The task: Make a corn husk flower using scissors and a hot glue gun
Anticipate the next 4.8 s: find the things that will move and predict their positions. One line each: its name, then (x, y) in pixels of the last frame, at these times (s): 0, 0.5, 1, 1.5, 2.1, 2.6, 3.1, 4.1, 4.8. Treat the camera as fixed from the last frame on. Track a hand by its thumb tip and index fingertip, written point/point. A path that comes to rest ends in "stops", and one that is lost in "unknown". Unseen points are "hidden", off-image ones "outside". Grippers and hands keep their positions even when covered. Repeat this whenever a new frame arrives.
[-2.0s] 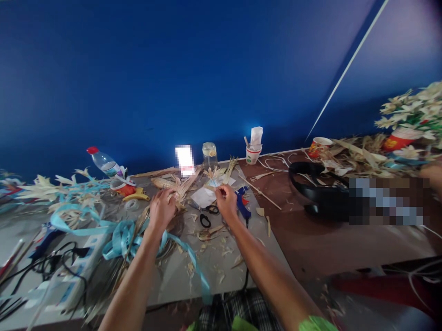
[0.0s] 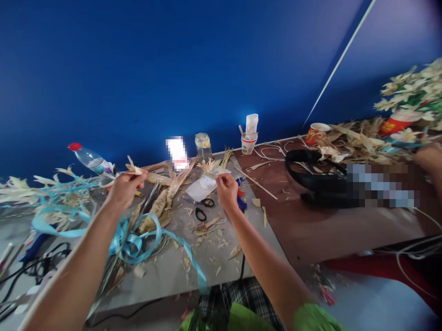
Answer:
partly made corn husk flower: hidden (190, 171) (195, 174) (196, 180) hidden hidden hidden hidden hidden
small corn husk petal piece: (222, 174) (228, 172) (228, 172) (230, 172) (228, 171) (226, 172) (211, 182) (191, 203) (181, 202)
right hand: (218, 177)/(217, 180) (226, 173)/(224, 176) (225, 173)/(224, 176) (226, 172)/(224, 175) (225, 173)/(224, 176) (224, 174)/(223, 176) (208, 182)/(208, 185) (196, 195)/(199, 200) (198, 205)/(199, 196)

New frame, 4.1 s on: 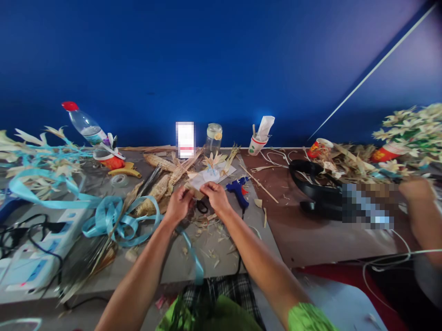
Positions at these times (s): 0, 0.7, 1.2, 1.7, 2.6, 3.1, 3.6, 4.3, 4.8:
black-handled scissors: (202, 204) (202, 204) (201, 201) (209, 198) (214, 186) (213, 184) (212, 184) (215, 183) (211, 189)
small corn husk petal piece: (197, 191) (185, 190) (182, 189) (174, 184) (191, 187) (206, 194) (204, 192) (207, 193) (199, 197)
left hand: (194, 190)/(191, 197) (187, 188)/(185, 190) (185, 188)/(184, 190) (178, 184)/(176, 188) (196, 191)/(195, 192) (206, 199)/(204, 199) (201, 194)/(196, 195) (204, 198)/(202, 196) (199, 196)/(197, 197)
right hand: (204, 184)/(205, 190) (202, 195)/(203, 187) (203, 207)/(201, 197) (213, 203)/(208, 198) (206, 191)/(208, 181) (209, 187)/(212, 179) (207, 189)/(211, 179) (210, 187)/(213, 179) (204, 194)/(206, 182)

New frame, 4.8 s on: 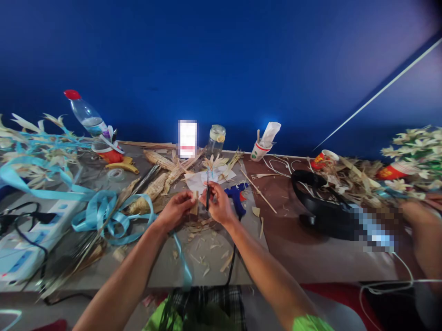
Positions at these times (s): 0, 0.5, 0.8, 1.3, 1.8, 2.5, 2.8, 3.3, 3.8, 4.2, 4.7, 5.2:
black-handled scissors: (208, 193) (194, 207) (195, 207) (194, 206) (193, 207) (194, 206) (195, 206) (196, 206) (212, 193) (213, 192) (211, 193) (201, 201)
small corn husk petal piece: (195, 200) (176, 189) (178, 188) (178, 188) (178, 188) (179, 189) (182, 190) (185, 192) (198, 194) (203, 199) (194, 196) (186, 193)
left hand: (195, 200)/(193, 200) (177, 186)/(172, 188) (179, 187)/(176, 189) (179, 187)/(177, 189) (178, 186)/(176, 189) (180, 187)/(177, 191) (184, 189)/(182, 192) (187, 191)/(185, 194) (196, 198)/(195, 200) (201, 206)/(200, 204) (193, 195)/(188, 196) (184, 189)/(180, 191)
right hand: (200, 198)/(203, 186) (190, 216)/(191, 205) (190, 218)/(190, 208) (190, 217)/(190, 210) (189, 216)/(190, 210) (190, 216)/(190, 211) (189, 216)/(190, 209) (190, 213)/(191, 209) (202, 199)/(205, 188) (204, 197)/(209, 187) (202, 198)/(208, 188) (195, 210)/(196, 202)

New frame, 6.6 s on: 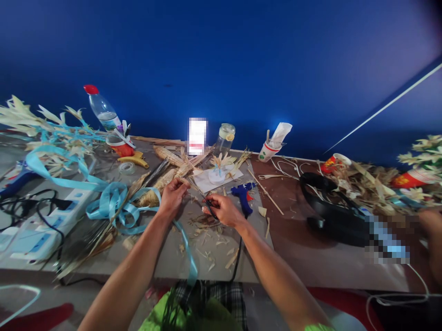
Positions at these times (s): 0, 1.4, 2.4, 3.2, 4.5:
black-handled scissors: (206, 201) (211, 204) (213, 205) (214, 205) (204, 211)
right hand: (202, 210)/(203, 206) (215, 207)/(211, 212) (216, 208)/(213, 213) (216, 212)/(212, 212) (210, 206)/(212, 208)

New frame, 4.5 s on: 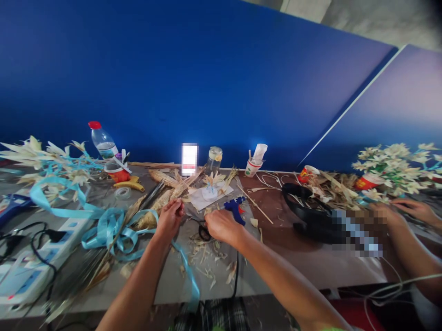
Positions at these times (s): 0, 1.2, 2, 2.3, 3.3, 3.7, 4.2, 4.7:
black-handled scissors: (202, 228) (211, 224) stops
partly made corn husk flower: hidden hidden (199, 187) (191, 189) (202, 201) (206, 202) (205, 201) (208, 205)
small corn husk petal piece: (183, 203) (223, 195) (209, 197) (212, 196) (209, 201) (211, 201) (210, 200) (215, 200)
left hand: (183, 201)/(181, 203) (200, 197)/(199, 195) (207, 190)/(206, 190) (204, 194)/(203, 194) (210, 210)/(204, 210) (210, 206)/(206, 210) (208, 203)/(206, 205) (208, 209)/(205, 206)
right hand: (207, 222)/(209, 224) (225, 193)/(220, 195) (211, 203)/(207, 203) (212, 201)/(208, 200) (209, 206)/(207, 209) (213, 201)/(210, 204) (212, 201)/(210, 206) (217, 196)/(217, 203)

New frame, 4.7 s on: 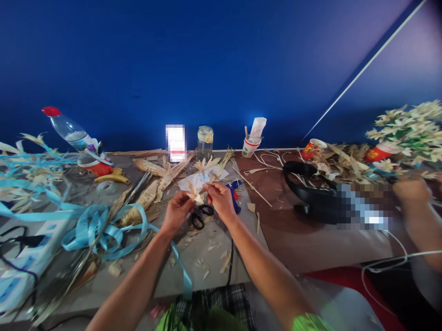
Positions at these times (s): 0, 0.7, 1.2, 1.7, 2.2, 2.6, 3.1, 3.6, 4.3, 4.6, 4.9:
blue hot glue gun: (234, 193) (234, 193) (234, 193) (234, 193) (234, 193) (234, 193) (234, 193) (234, 193) (227, 193) (240, 191) (220, 207)
partly made corn husk flower: (195, 195) (197, 199) (198, 199) (199, 202) (196, 207) (196, 212) (191, 203) (184, 196) (189, 198) (187, 197) (183, 195)
small corn husk petal piece: (202, 189) (202, 192) (202, 193) (202, 194) (200, 199) (201, 199) (211, 180) (212, 184) hidden hidden hidden
left hand: (196, 199)/(193, 196) (199, 202)/(198, 201) (200, 204)/(201, 199) (200, 206)/(199, 203) (195, 209)/(194, 210) (196, 214)/(194, 217) (192, 209)/(190, 206) (188, 202)/(187, 196) (190, 205)/(189, 199) (189, 204)/(188, 198) (185, 203)/(184, 201)
right hand: (205, 185)/(205, 192) (199, 190)/(203, 197) (199, 193)/(203, 199) (198, 194)/(201, 199) (200, 196)/(203, 196) (208, 189)/(208, 182) (208, 186)/(207, 187) (213, 189)/(211, 187) (228, 199)/(238, 179) (241, 185)/(238, 180) (227, 199)/(218, 196)

